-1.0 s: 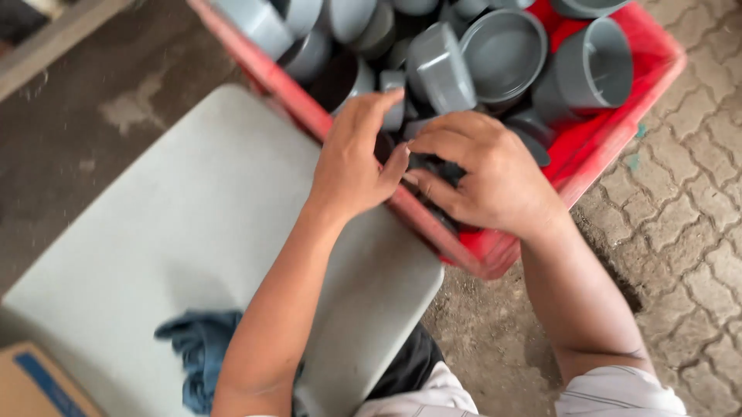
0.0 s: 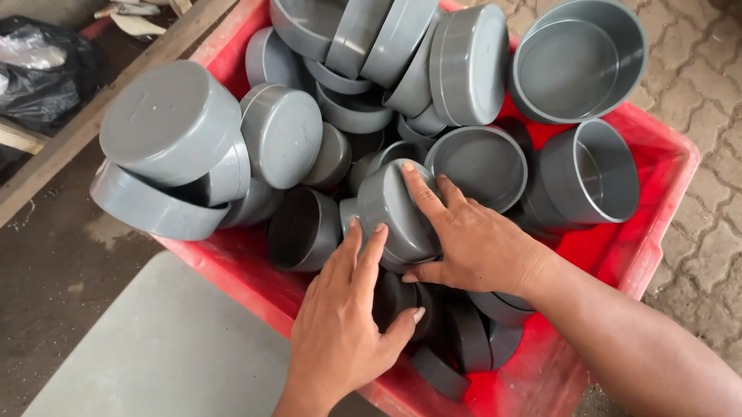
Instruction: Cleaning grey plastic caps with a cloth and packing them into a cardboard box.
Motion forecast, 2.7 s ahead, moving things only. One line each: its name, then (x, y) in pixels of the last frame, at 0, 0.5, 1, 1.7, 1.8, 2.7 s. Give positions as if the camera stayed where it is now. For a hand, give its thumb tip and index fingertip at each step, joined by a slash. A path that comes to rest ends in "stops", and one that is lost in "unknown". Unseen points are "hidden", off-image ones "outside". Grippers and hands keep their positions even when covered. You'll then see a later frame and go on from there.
grey plastic cap: (399, 212) (392, 231) (383, 265) (363, 314) (355, 321) outside
left hand: (416, 313)/(380, 229) (403, 308)/(350, 221) (425, 328)/(350, 243) (405, 384)/(325, 295) (401, 388)/(316, 303) outside
right hand: (405, 281)/(408, 163) (405, 304)/(395, 162) (404, 346)/(369, 208) (405, 404)/(357, 248) (403, 405)/(353, 263) outside

